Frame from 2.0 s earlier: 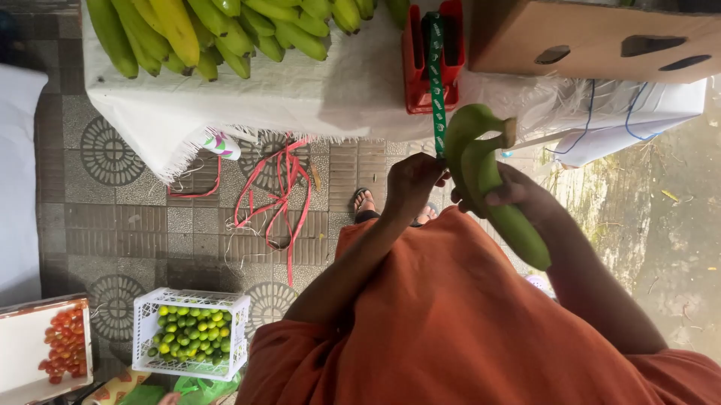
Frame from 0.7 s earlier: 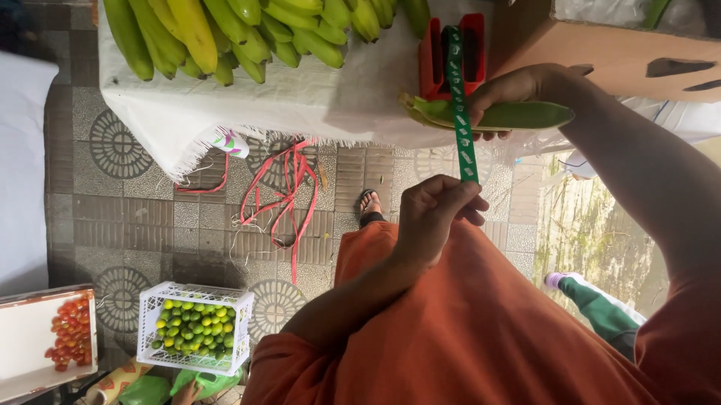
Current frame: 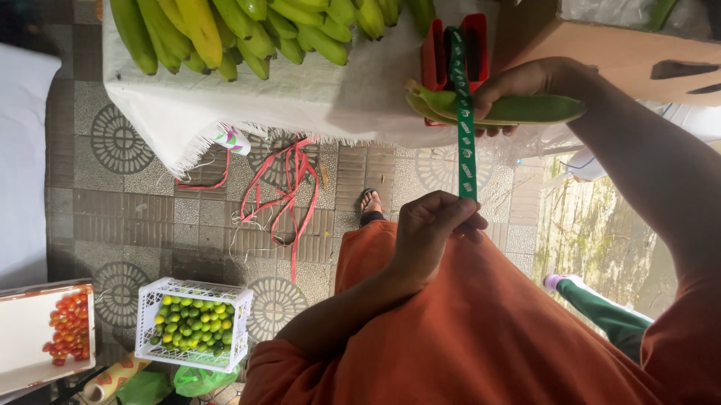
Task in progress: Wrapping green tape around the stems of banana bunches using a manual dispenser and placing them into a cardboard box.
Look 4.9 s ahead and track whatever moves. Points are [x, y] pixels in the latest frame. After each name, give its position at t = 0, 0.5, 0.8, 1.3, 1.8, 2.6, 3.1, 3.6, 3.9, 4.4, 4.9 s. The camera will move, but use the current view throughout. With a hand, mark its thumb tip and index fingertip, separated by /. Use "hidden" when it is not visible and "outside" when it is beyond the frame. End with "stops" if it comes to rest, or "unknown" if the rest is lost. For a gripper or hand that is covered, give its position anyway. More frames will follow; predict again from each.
green banana bunch: [496, 109] [497, 109] [502, 113] [504, 115] [508, 113] [496, 144] [488, 168] [480, 168] [479, 166] [473, 173] [483, 173]
left hand: [471, 202]/[472, 217] [449, 162]/[446, 173] [446, 127]/[445, 141] [448, 126]/[442, 131] [453, 100]/[442, 95] [448, 115]/[445, 100] [446, 114]/[450, 119] [466, 101]/[464, 116] [464, 106]/[459, 117] [464, 122]/[446, 143] [475, 141]/[471, 146]
right hand: [476, 114]/[471, 136] [476, 117]/[469, 135] [478, 123]/[472, 141] [485, 124]/[471, 147] [489, 128]/[475, 138] [481, 162]/[474, 163] [473, 183]/[471, 176] [464, 185]/[467, 175] [466, 181]/[469, 173] [469, 198]/[479, 154] [472, 200]/[481, 133]

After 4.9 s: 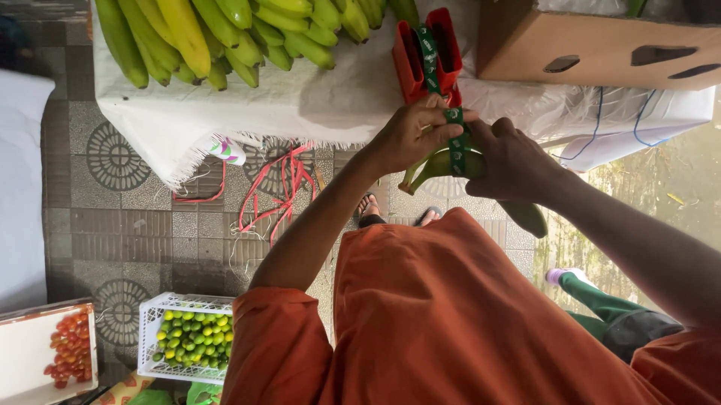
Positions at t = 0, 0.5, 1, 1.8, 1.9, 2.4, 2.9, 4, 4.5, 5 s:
green banana bunch: [473, 164] [466, 165] [464, 163] [466, 158] [464, 159] [473, 118] [442, 97] outside outside outside
left hand: [461, 130]/[458, 136] [465, 127]/[469, 117] [467, 117]/[470, 111] [473, 109]/[467, 89] [467, 112]/[469, 94] [426, 96]/[438, 76] [424, 123]/[424, 86] outside outside outside
right hand: [464, 191]/[468, 125] [476, 195]/[465, 120] [486, 192]/[469, 107] [486, 192]/[480, 94] [485, 192]/[478, 92] [456, 132]/[439, 100] [441, 85]/[441, 74] [689, 20]/outside [699, 18]/outside [698, 17]/outside

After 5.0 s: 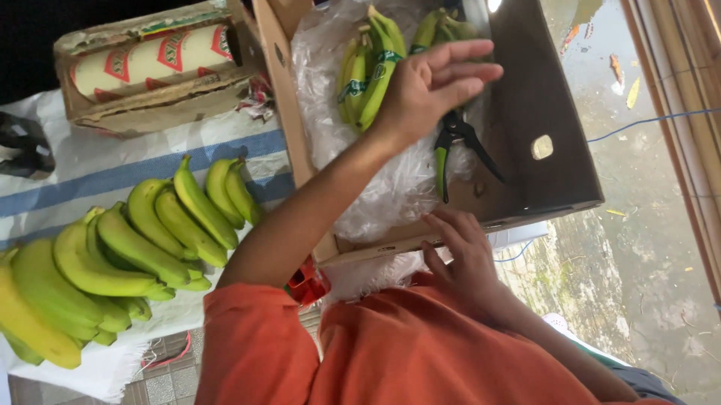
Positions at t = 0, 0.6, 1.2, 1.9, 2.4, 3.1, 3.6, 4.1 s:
yellowish banana bunch: [28, 315] [28, 315] [28, 315] [28, 315] [28, 315] [28, 315] outside outside
left hand: [482, 85]/[489, 45] [270, 288]/[279, 247] outside [162, 393]/[158, 389] [163, 382]/[161, 371] [57, 359]/outside [70, 315]/[5, 325] [47, 315]/outside
right hand: [425, 241]/[425, 217] [363, 259]/[357, 242] [201, 348]/[190, 335] [209, 201]/[206, 193] [136, 212]/[137, 219] [53, 314]/[31, 266] [79, 300]/[53, 269] [47, 338]/[14, 316]

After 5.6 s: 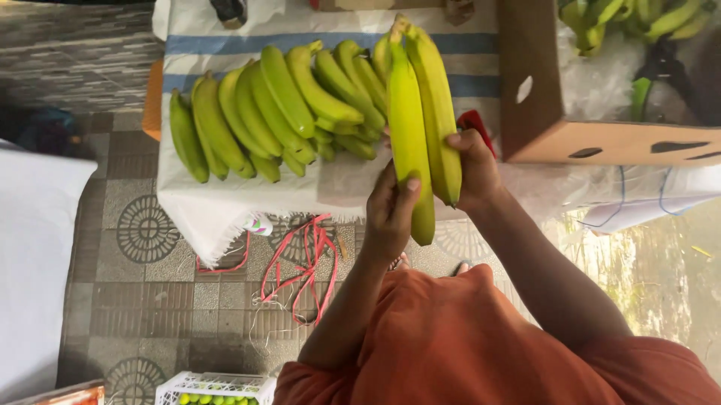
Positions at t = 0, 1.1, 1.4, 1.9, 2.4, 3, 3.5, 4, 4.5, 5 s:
yellowish banana bunch: [422, 124] [545, 138] [555, 143] [570, 141] [516, 158] [479, 170] [504, 256] [513, 247] [536, 239] [523, 240]
red tape dispenser with green tape: [473, 129] [473, 129] [473, 129] [473, 129] [460, 155] [450, 151] [458, 151] [467, 154] stops
left hand: [410, 178]/[407, 148] [551, 192]/[518, 151] [563, 211]/[529, 160] [463, 209]/[459, 205] [469, 197]/[455, 198] [461, 195]/[449, 197] [447, 198]/[446, 205] [472, 241]/[470, 233] [476, 237]/[472, 233] [487, 226]/[482, 221]
right hand: [446, 134]/[406, 116] [523, 155]/[508, 141] [535, 177]/[511, 167] [595, 166]/[519, 160] [512, 186]/[500, 172] [471, 195]/[463, 184] [499, 286]/[484, 267] [513, 271]/[492, 261] [531, 258]/[517, 240] [509, 267]/[512, 226]

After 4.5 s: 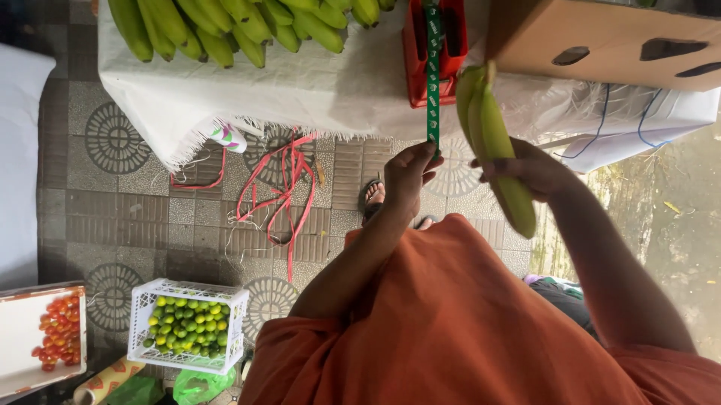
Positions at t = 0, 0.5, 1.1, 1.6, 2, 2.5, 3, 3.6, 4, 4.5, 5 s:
yellowish banana bunch: [492, 146] [483, 153] [450, 115] [451, 105] [448, 106] [452, 111] [451, 114] [462, 174] [461, 183] [462, 178] [462, 166]
left hand: [434, 145]/[433, 144] [442, 128]/[440, 125] [447, 151]/[450, 148] [445, 175]/[449, 171] [433, 148]/[434, 146] [435, 123]/[420, 112] [426, 113]/[413, 105] [430, 105]/[424, 119] [445, 89]/[445, 102] [447, 99]/[442, 116] [444, 92]/[442, 111]
right hand: [483, 167]/[477, 152] [464, 181]/[478, 143] [447, 138]/[449, 134] [453, 124]/[447, 126] [448, 125]/[439, 126] [449, 126]/[446, 132] [445, 132]/[444, 135] [458, 197]/[461, 184] [460, 206]/[462, 192] [456, 199]/[461, 180] [453, 190]/[460, 153]

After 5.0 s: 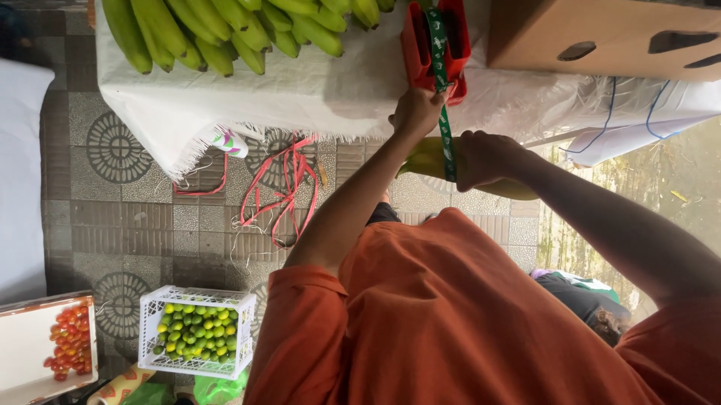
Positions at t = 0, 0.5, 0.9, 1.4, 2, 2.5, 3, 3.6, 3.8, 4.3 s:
yellowish banana bunch: [464, 166] [459, 164] [465, 161] [470, 169] [496, 145] [510, 134] [518, 89] [479, 84] [468, 79] outside
left hand: [444, 92]/[442, 110] [482, 111]/[464, 121] [491, 99]/[494, 72] [502, 109]/[506, 91] [490, 134]/[508, 117] [485, 130]/[487, 126] [476, 106]/[479, 106] [453, 96]/[443, 101] [443, 90]/[435, 96] [497, 55]/[509, 45]
right hand: [456, 191]/[462, 154] [468, 193]/[475, 113] [468, 180]/[497, 113] [479, 189]/[489, 124] [488, 196]/[548, 80] [481, 178]/[568, 62] [500, 124]/[505, 67] [462, 115]/[460, 84] [446, 106]/[449, 75] outside/[512, 3]

